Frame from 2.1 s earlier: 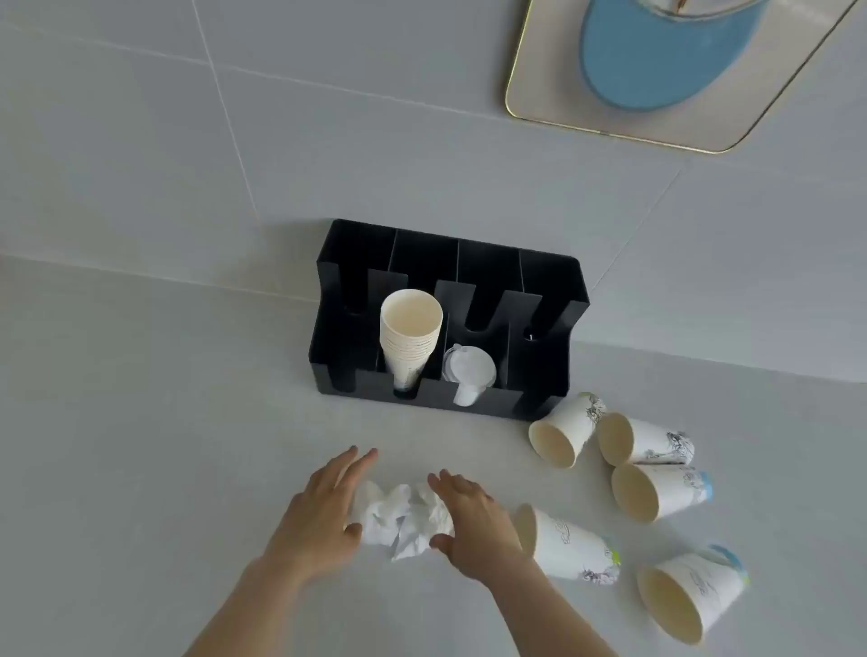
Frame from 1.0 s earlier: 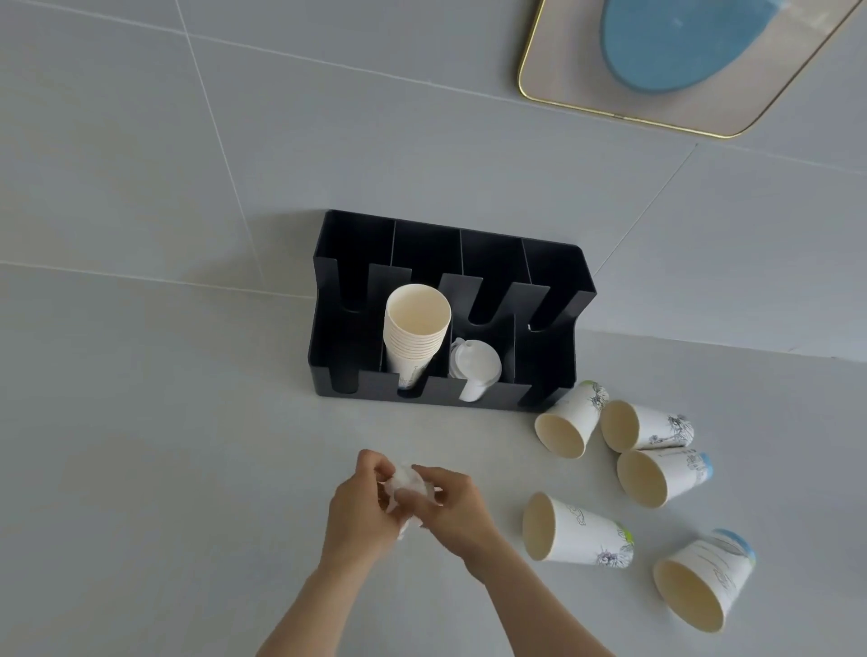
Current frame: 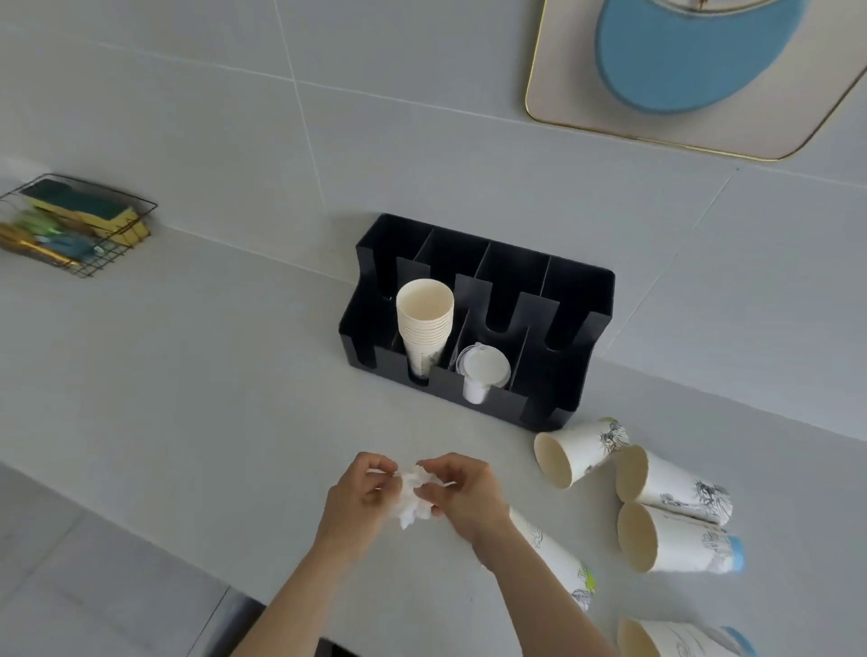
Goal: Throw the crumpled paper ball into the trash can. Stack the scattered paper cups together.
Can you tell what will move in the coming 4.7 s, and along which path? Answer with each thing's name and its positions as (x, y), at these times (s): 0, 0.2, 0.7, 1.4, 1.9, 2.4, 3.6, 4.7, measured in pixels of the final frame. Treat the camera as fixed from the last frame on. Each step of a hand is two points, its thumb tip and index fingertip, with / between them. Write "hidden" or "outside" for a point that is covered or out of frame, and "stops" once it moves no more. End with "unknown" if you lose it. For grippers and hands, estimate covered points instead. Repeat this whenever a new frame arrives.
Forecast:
crumpled white paper ball: (413, 494) (381, 511) (217, 570) outside (199, 650) (152, 629) hidden hidden
white printed paper cup: (681, 641) (681, 641) (681, 641) (681, 641) (681, 641) (681, 641) (681, 641) (721, 654)
left hand: (400, 483)/(396, 472) (376, 530)/(370, 501) (214, 581)/(200, 571) outside outside/(189, 651) outside/(128, 645) (347, 457)/(340, 392) (553, 587)/(568, 531)
right hand: (418, 492)/(416, 474) (390, 506)/(383, 492) (214, 579)/(209, 553) outside/(163, 655) outside/(211, 629) outside/(182, 606) (407, 476)/(433, 418) outside/(632, 593)

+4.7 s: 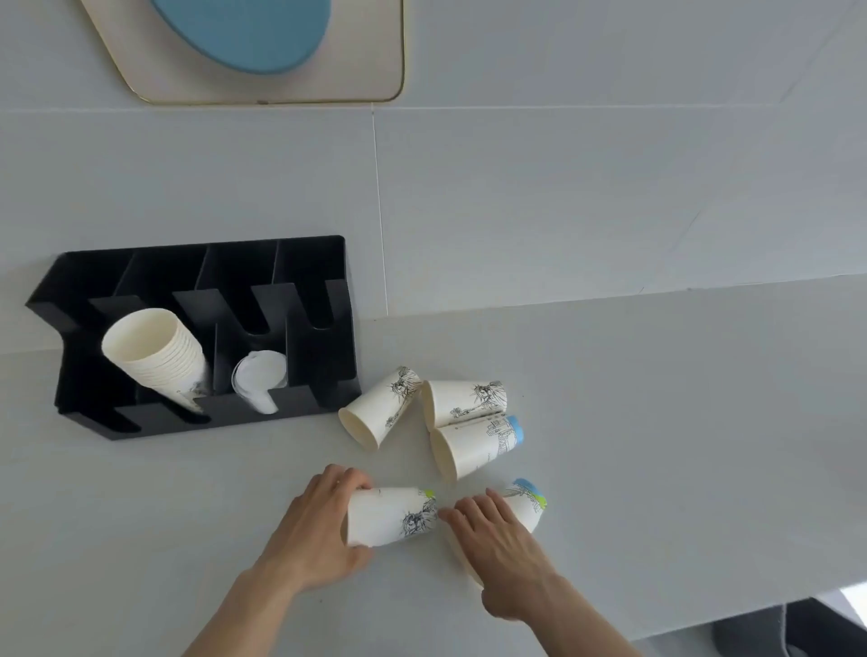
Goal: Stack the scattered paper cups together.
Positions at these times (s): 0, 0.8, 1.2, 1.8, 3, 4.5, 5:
white printed paper cup: (389, 516) (353, 527) (367, 517) (372, 507) (373, 507) stops
white printed paper cup: (512, 515) (361, 482) (363, 506) (366, 497) hidden hidden hidden
white printed paper cup: (474, 446) (474, 446) (474, 446) (492, 440) (381, 488) hidden hidden
white printed paper cup: (463, 402) (463, 402) (463, 402) (463, 402) (463, 402) (383, 484) (384, 486)
left hand: (368, 548)/(371, 490) (397, 555)/(343, 461) (398, 541)/(364, 471) (407, 536)/(362, 458) (409, 529)/(359, 457) (401, 526)/(364, 459) (412, 532)/(363, 461)
right hand: (495, 575)/(447, 507) (356, 484)/(391, 408) (352, 533)/(375, 439) (489, 514)/(445, 440) (374, 499)/(389, 432) (367, 521)/(383, 434) (413, 429)/(411, 388)

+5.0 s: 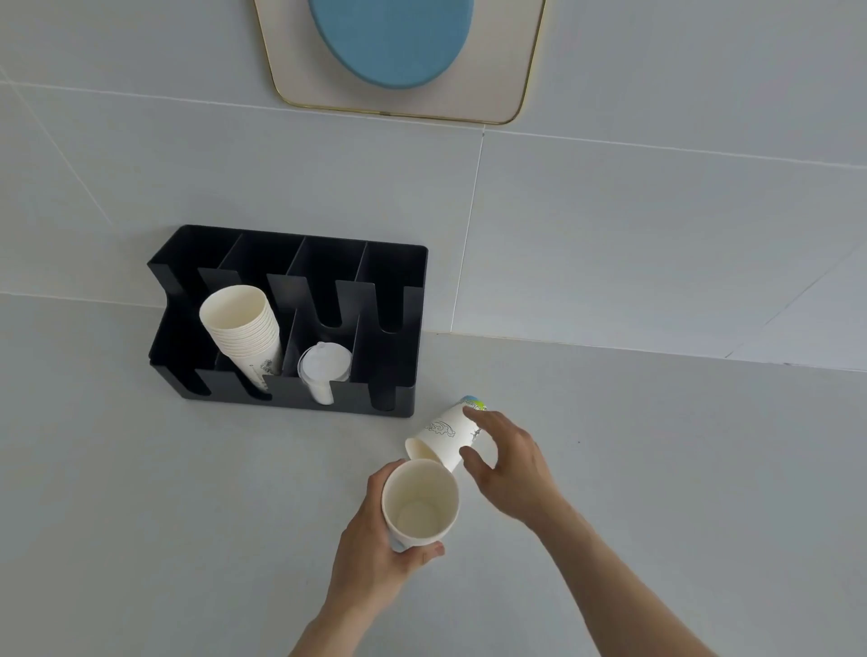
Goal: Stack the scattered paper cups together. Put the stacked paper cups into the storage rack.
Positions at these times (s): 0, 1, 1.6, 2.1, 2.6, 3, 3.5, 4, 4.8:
white printed paper cup: (417, 515) (419, 514) (415, 528) (416, 522) (421, 527) (419, 531) (350, 485) (185, 287) (212, 311)
white printed paper cup: (446, 433) (489, 390) (424, 483) (421, 500) (421, 499) (424, 501) (359, 442) (198, 232) (221, 279)
left hand: (448, 557)/(412, 470) (447, 559)/(411, 469) (449, 553)/(411, 479) (442, 552)/(412, 470) (346, 546)/(329, 542) (393, 487)/(396, 500) (322, 426)/(332, 441) (147, 193)/(165, 220) (183, 259)/(194, 266)
right hand: (465, 450)/(468, 407) (477, 405)/(516, 351) (408, 524)/(436, 426) (405, 531)/(442, 440) (450, 490)/(472, 476) (463, 503)/(461, 514) (401, 435)/(386, 442) (231, 206)/(233, 220) (255, 268)/(243, 272)

